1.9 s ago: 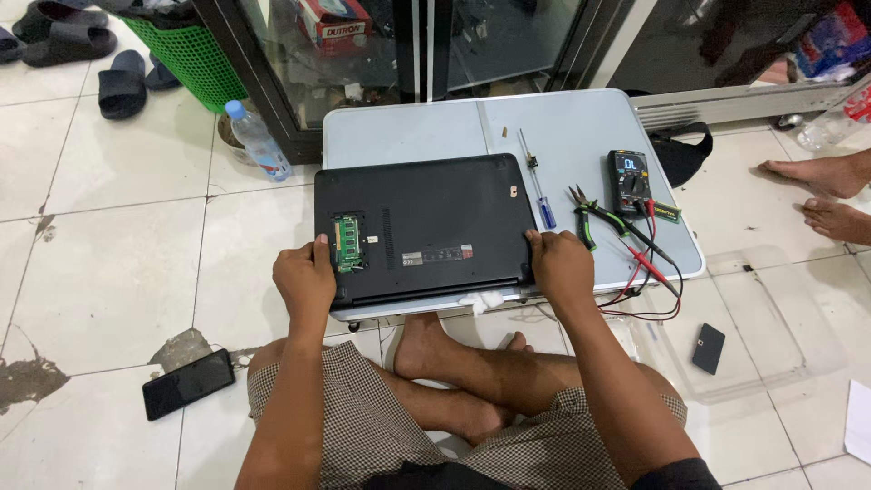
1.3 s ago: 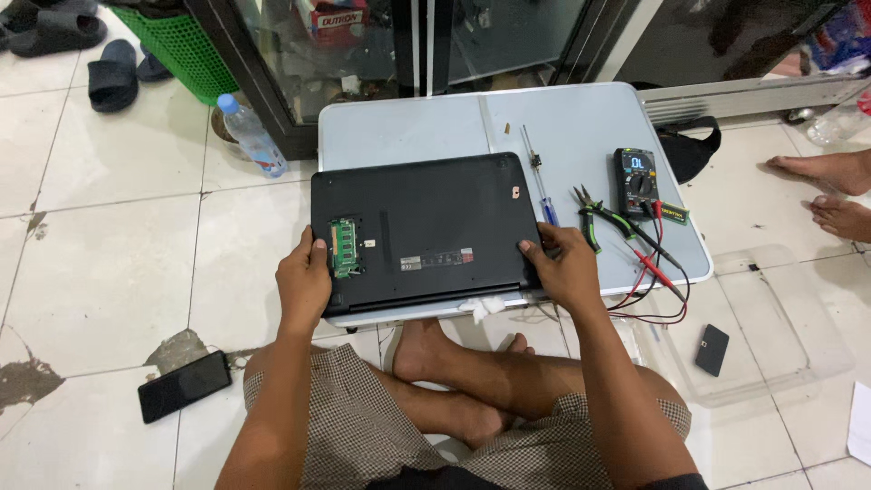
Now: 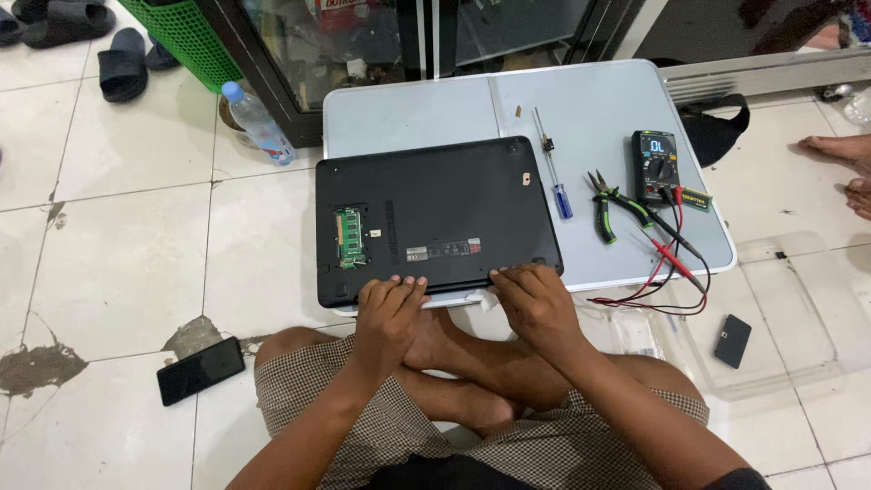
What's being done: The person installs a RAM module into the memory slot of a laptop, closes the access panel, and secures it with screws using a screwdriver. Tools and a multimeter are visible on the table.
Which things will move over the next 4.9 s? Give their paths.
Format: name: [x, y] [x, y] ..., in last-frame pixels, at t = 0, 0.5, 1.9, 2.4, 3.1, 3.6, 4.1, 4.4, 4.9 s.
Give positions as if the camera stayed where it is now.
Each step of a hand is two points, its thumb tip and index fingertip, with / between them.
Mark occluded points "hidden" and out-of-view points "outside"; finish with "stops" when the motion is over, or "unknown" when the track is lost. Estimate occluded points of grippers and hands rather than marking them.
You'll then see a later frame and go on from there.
black laptop: [435, 220] [434, 221] [449, 234] stops
left hand: [427, 299]/[427, 282] [356, 269]/[349, 259] [370, 289]/[369, 288] [374, 275]/[376, 277] [353, 289]/[360, 282] [360, 283]/[362, 286] [340, 295]/[349, 277] [346, 299]/[358, 284] [352, 298]/[362, 288]
right hand: [492, 281]/[489, 278] [490, 286]/[488, 276] [527, 297]/[556, 246] [395, 287]/[386, 270] [374, 283]/[381, 280] [377, 279]/[382, 278] stops

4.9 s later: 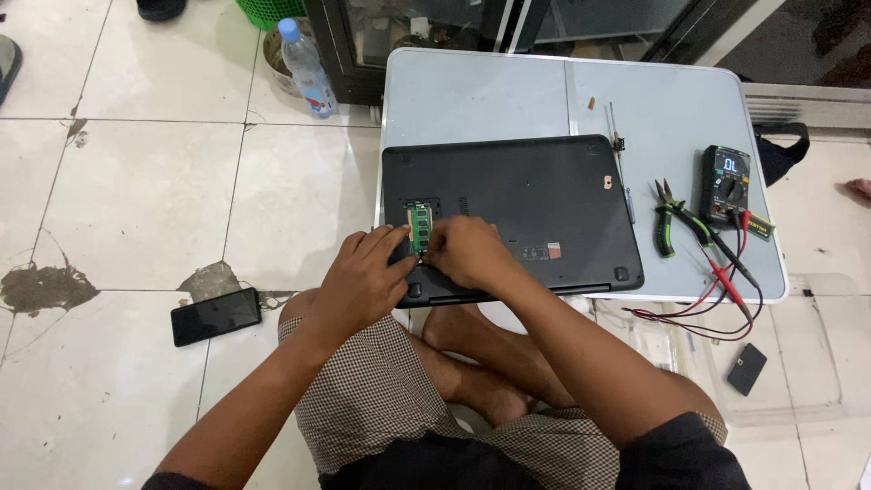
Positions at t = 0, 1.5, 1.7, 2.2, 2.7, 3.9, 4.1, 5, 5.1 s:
left hand: [405, 270]/[414, 262] [393, 280]/[410, 265] [398, 277]/[412, 263] [410, 281]/[418, 263] [416, 267]/[417, 244] [408, 289]/[416, 264] [408, 322]/[417, 269] [398, 290]/[418, 259] [398, 290]/[413, 256]
right hand: [431, 253]/[433, 253] [430, 254]/[434, 253] [433, 251]/[436, 255] [449, 255]/[439, 249] [451, 273]/[436, 265] [440, 274]/[436, 269] [437, 278]/[438, 268] [436, 308]/[432, 267] [440, 306]/[433, 266]

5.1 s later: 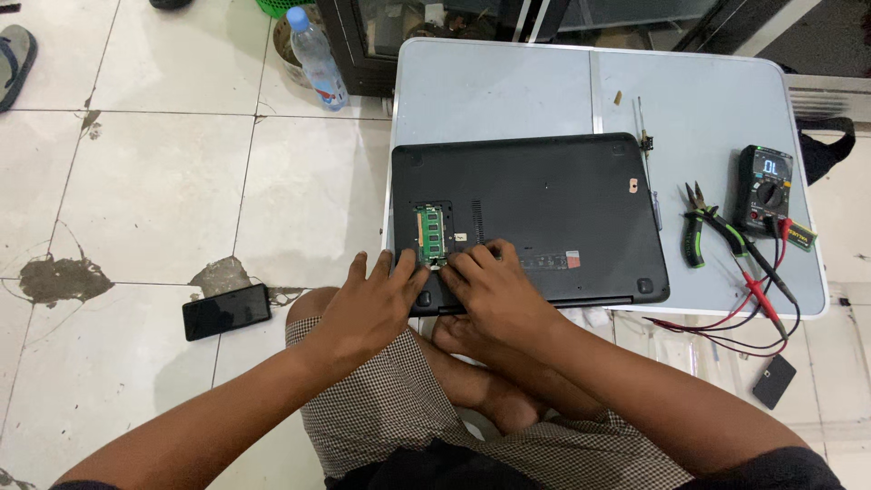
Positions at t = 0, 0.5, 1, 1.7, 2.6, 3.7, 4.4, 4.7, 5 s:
left hand: [406, 294]/[422, 260] [404, 303]/[429, 259] [432, 319]/[412, 262] [422, 321]/[426, 317] [439, 318]/[449, 325] [441, 316]/[445, 328] [428, 297]/[435, 329] [429, 300]/[432, 325] [399, 249]/[382, 272]
right hand: [449, 314]/[442, 272] [451, 291]/[445, 275] [460, 315]/[457, 279] [455, 297]/[450, 283] [462, 298]/[456, 294] [449, 294]/[451, 286] [453, 289]/[455, 287] [453, 291]/[454, 290] [459, 296]/[456, 280]

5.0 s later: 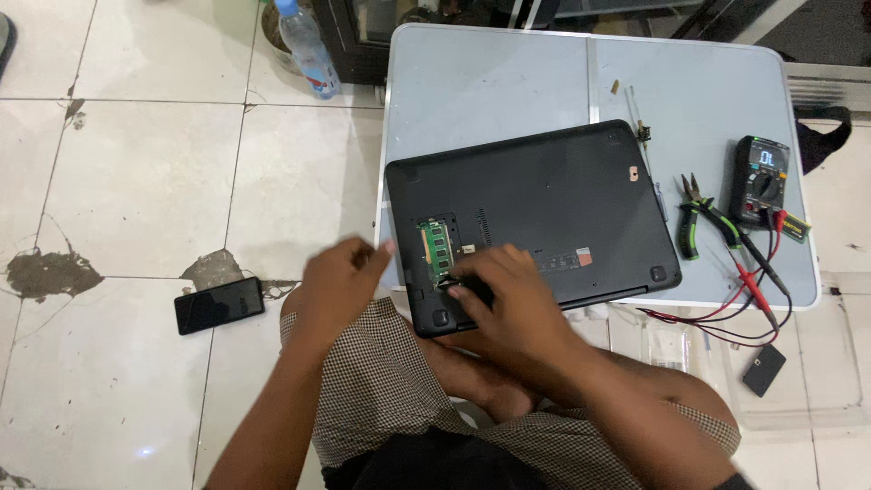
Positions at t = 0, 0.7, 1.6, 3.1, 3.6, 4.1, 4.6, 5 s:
black laptop: [528, 225] [526, 229] [488, 233] [483, 244] stops
left hand: [393, 242]/[376, 265] [512, 146]/[480, 147] [459, 323]/[468, 342] [581, 221]/[577, 207] [578, 208]/[575, 207] [568, 211]/[566, 210] [571, 214]/[565, 213] [574, 210]/[572, 210]
right hand: [453, 289]/[450, 273] [497, 321]/[513, 321] [588, 165]/[555, 165] [598, 199]/[596, 187] [603, 206]/[602, 196] [598, 211]/[599, 203] [605, 208]/[609, 197] [605, 208]/[608, 198]

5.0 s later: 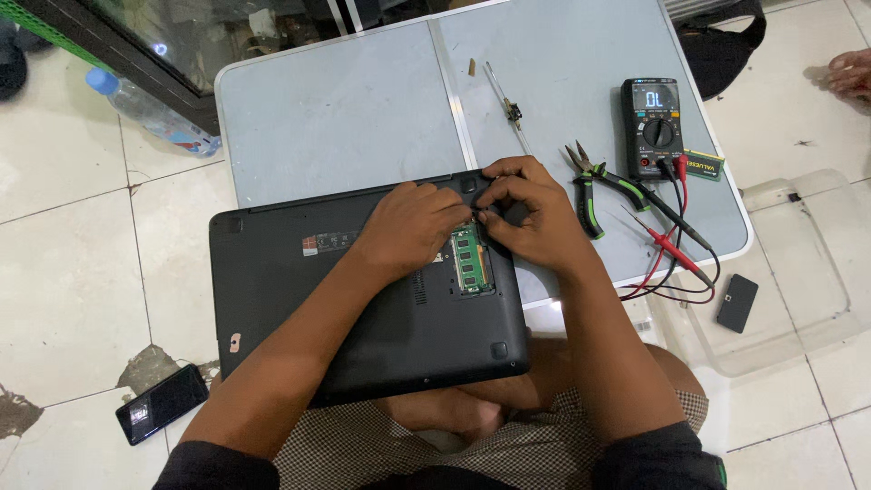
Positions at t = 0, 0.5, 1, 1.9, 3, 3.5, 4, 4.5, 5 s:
left hand: [463, 218]/[465, 215] [463, 218]/[462, 216] [465, 211]/[461, 219] [463, 221]/[446, 167] stops
right hand: [484, 214]/[481, 204] [480, 219]/[480, 180] [475, 218]/[479, 176] [477, 219]/[472, 175] [475, 222]/[470, 177] [469, 217]/[469, 172] [467, 214]/[467, 172] [473, 221]/[467, 171] [474, 230]/[470, 222]

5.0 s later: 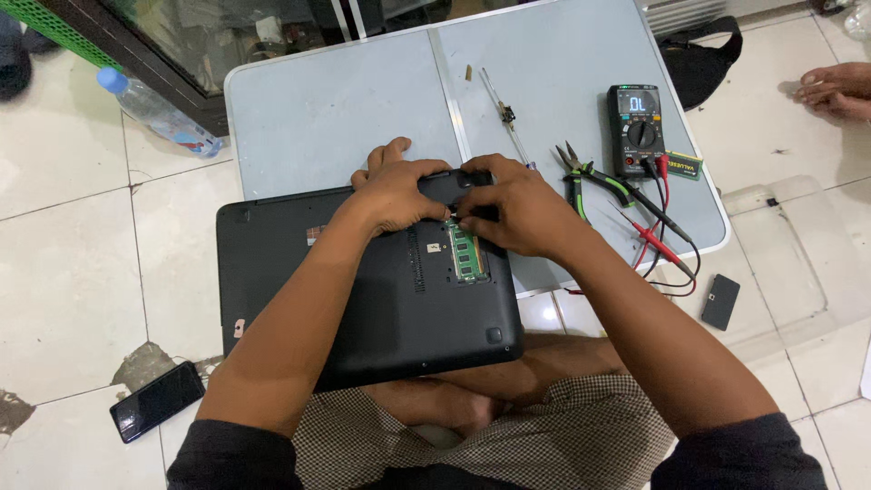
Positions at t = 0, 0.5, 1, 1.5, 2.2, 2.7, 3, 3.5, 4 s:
right hand: [466, 222]/[463, 215] [459, 211]/[462, 207] [459, 206]/[467, 202] [459, 204]/[474, 200] [461, 205]/[474, 205] [458, 208]/[474, 199] [458, 209]/[474, 195] [460, 208]/[475, 199] [465, 209]/[473, 207]

